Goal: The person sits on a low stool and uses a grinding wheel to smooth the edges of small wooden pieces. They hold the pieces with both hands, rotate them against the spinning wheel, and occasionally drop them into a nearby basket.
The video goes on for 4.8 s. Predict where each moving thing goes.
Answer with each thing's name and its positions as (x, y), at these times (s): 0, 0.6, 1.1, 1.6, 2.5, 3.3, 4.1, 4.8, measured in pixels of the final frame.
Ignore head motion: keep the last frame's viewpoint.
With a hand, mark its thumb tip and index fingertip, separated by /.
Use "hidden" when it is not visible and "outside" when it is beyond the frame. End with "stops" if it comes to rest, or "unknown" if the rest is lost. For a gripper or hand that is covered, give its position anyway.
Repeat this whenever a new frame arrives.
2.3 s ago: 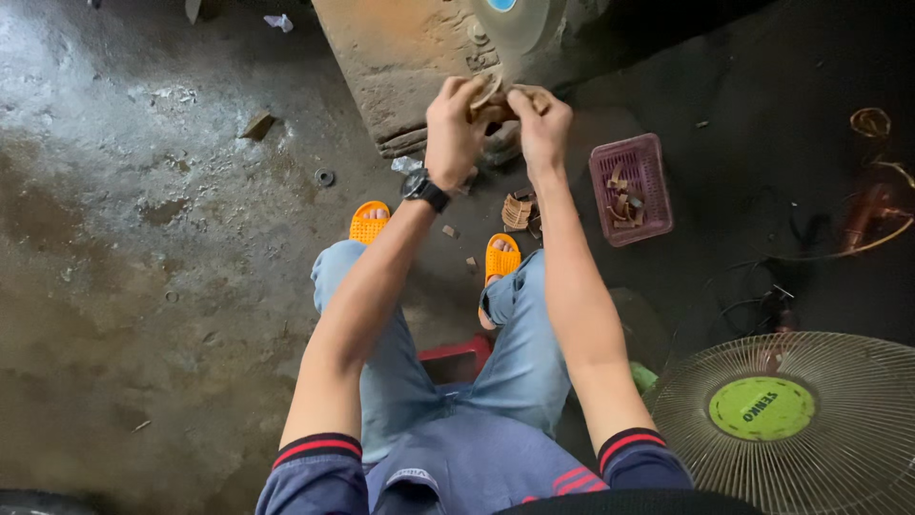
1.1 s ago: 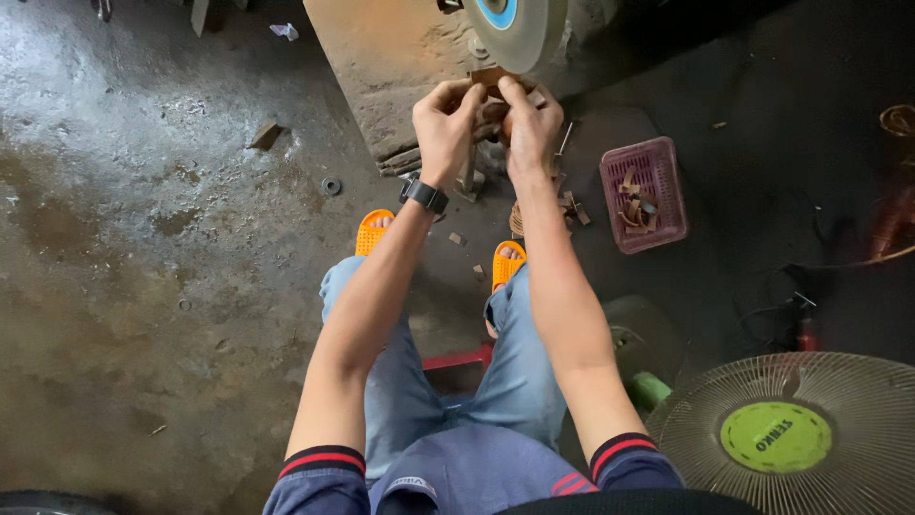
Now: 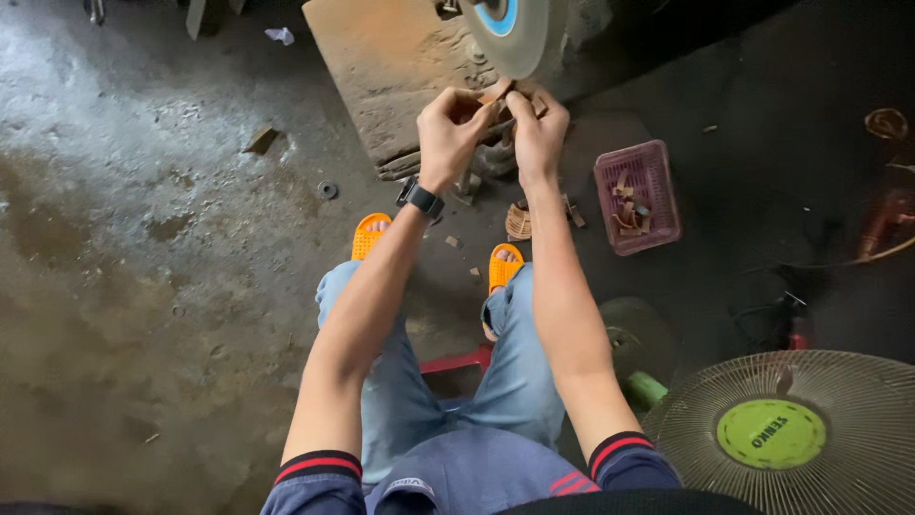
small curved wooden piece: (496, 90) (497, 91) (491, 90) (496, 89) (524, 89) (513, 88) (493, 90) (492, 96)
left hand: (492, 103)/(483, 106) (498, 104)/(480, 114) (489, 106)/(474, 112) (493, 105)/(475, 116) (513, 84)/(511, 97) (518, 87)/(505, 97) (496, 103)/(471, 114) (484, 118)/(470, 127)
right hand: (513, 95)/(507, 100) (509, 101)/(496, 85) (503, 103)/(491, 84) (506, 99)/(504, 115) (545, 81)/(542, 84) (533, 80)/(532, 102) (507, 98)/(495, 83) (499, 110)/(496, 87)

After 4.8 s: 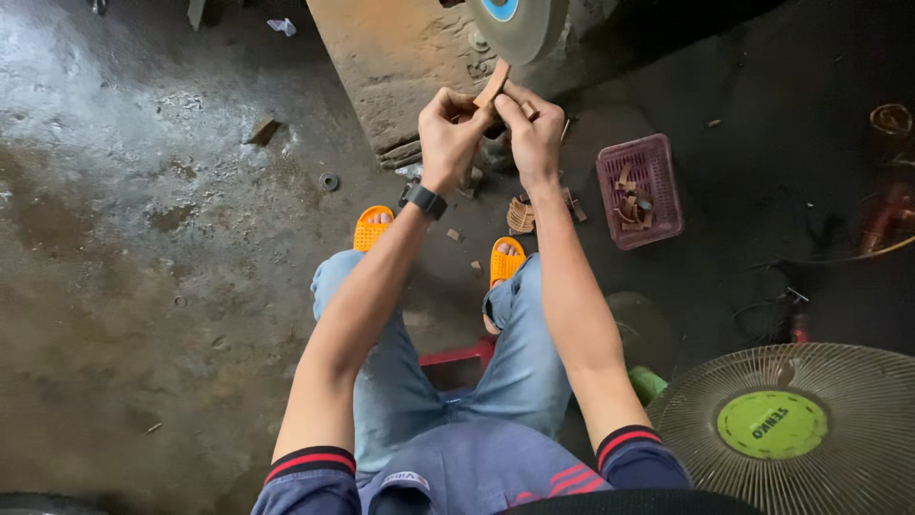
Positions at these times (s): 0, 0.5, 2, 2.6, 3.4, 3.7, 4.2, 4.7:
small curved wooden piece: (493, 83) (545, 50) hidden hidden hidden hidden hidden hidden
small curved wooden piece: hidden hidden hidden (516, 85) (499, 70) stops
left hand: (485, 106)/(471, 114) (486, 130)/(480, 125) (498, 110)/(482, 146) (510, 105)/(510, 105) (496, 99)/(489, 98) (493, 101)/(488, 96) (497, 98)/(490, 98) (488, 108)/(493, 95)
right hand: (500, 97)/(497, 74) (543, 47)/(532, 60) (501, 156)/(510, 147) (520, 95)/(519, 87) (507, 80)/(499, 79) stops

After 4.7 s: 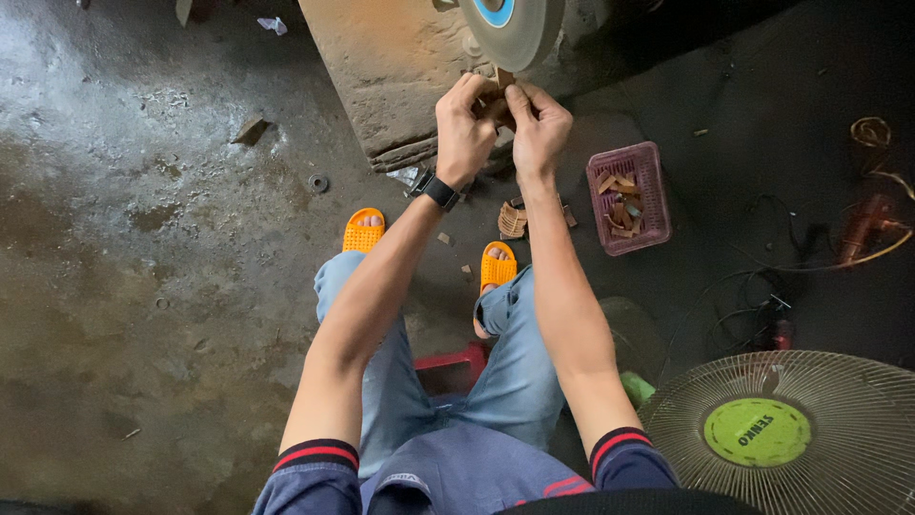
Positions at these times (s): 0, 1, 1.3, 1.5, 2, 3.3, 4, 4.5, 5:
small curved wooden piece: (505, 77) (510, 80) (508, 81) (507, 79) (507, 101) (478, 74) (502, 80) stops
left hand: (489, 115)/(495, 103) (505, 103)/(498, 103) (506, 103)/(498, 104) (504, 100)/(498, 103) (492, 117)/(471, 88) (465, 86)/(464, 90) (508, 83)/(491, 93) (507, 74)/(492, 89) (506, 86)/(493, 95)
right hand: (511, 88)/(505, 82) (515, 88)/(512, 81) (515, 86)/(512, 82) (514, 85)/(509, 82) (502, 106)/(496, 106) (485, 80)/(496, 101) (519, 88)/(507, 69) (518, 79)/(511, 77) (514, 89)/(505, 71)

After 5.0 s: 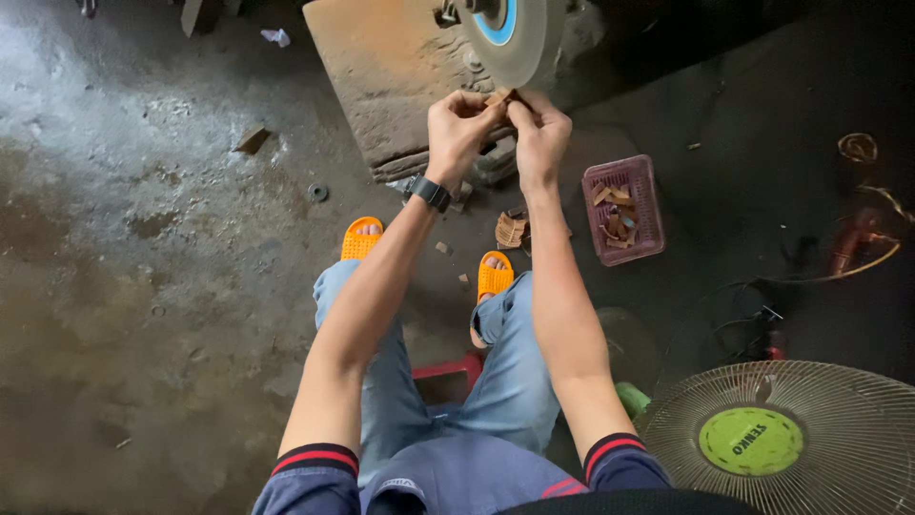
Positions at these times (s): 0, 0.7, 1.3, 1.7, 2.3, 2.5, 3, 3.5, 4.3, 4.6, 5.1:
small curved wooden piece: (500, 96) (499, 114) (481, 85) (494, 99) (491, 97) (492, 91) (498, 91) (527, 126) (539, 123) (543, 122) (538, 115)
small curved wooden piece: hidden hidden hidden hidden hidden hidden hidden (482, 164) (516, 131) (512, 105) (510, 98)
left hand: (505, 101)/(492, 110) (492, 120)/(496, 118) (478, 92)/(476, 103) (493, 109)/(484, 108) (494, 107)/(480, 109) (497, 89)/(476, 108) (505, 88)/(489, 99) (473, 122)/(489, 139) (518, 149)/(516, 146) (517, 129)/(514, 122) (507, 117)/(506, 113)
right hand: (513, 104)/(504, 87) (508, 117)/(510, 99) (502, 87)/(496, 94) (514, 98)/(504, 94) (505, 107)/(496, 81) (512, 99)/(497, 89) (513, 98)/(503, 88) (500, 127)/(509, 111) (517, 120)/(521, 118) (518, 111)/(520, 111) (515, 99)/(513, 98)

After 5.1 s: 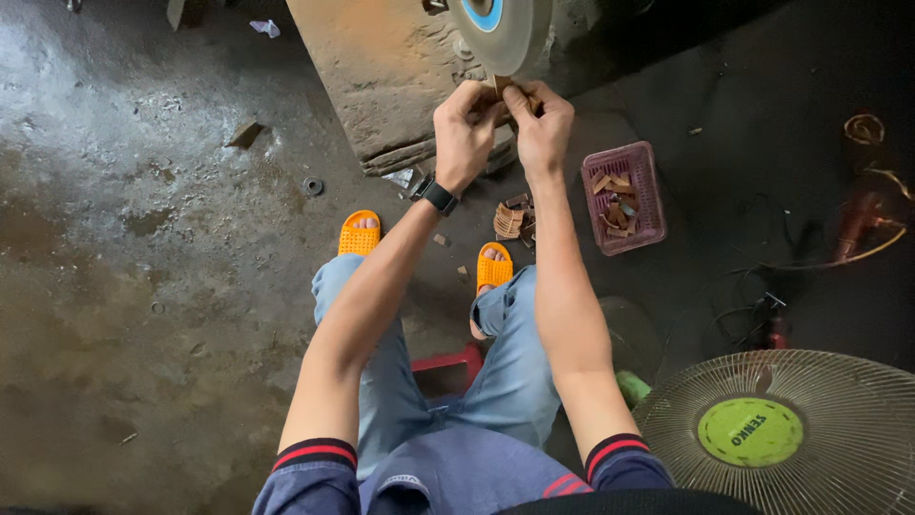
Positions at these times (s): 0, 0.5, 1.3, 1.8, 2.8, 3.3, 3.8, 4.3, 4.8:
small curved wooden piece: (502, 86) (493, 82) (492, 80) (493, 80) (493, 80) (489, 80) (499, 82) (492, 82) (501, 106)
left hand: (499, 106)/(498, 101) (491, 101)/(491, 100) (484, 105)/(489, 100) (488, 104)/(491, 100) (489, 101)/(493, 96) (489, 102)/(489, 98) (496, 99)/(496, 98) (488, 102)/(489, 98) (476, 118)/(445, 73)

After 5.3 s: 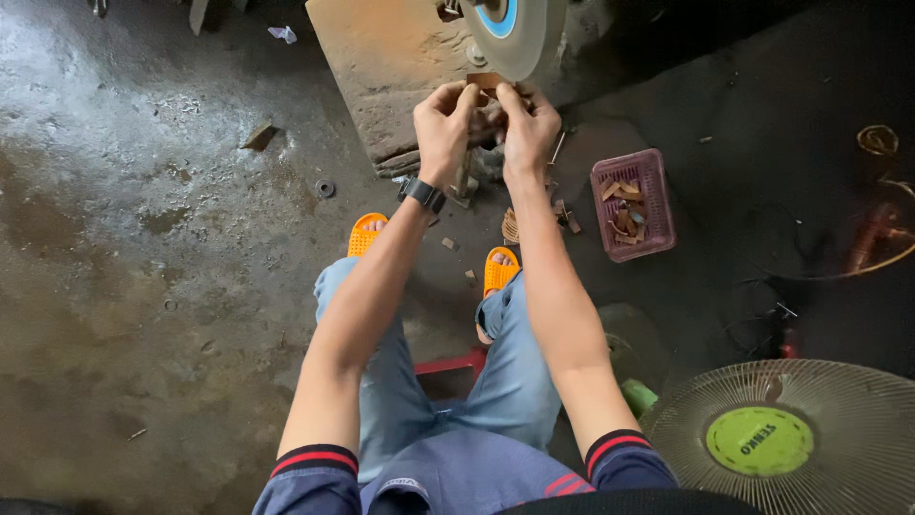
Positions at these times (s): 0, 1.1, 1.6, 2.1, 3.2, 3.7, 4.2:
small curved wooden piece: (486, 82) (502, 94) (497, 96) (495, 92) (504, 123) (528, 90) (479, 89)
left hand: (474, 86)/(479, 92) (499, 106)/(490, 110) (496, 109)/(481, 119) (490, 109)/(475, 118) (498, 123)/(496, 118) (516, 87)/(508, 103) (467, 105)/(461, 111)
right hand: (502, 84)/(501, 95) (520, 97)/(512, 94) (513, 106)/(499, 88) (507, 105)/(493, 99) (513, 129)/(501, 127) (541, 85)/(542, 81) (489, 94)/(494, 112)

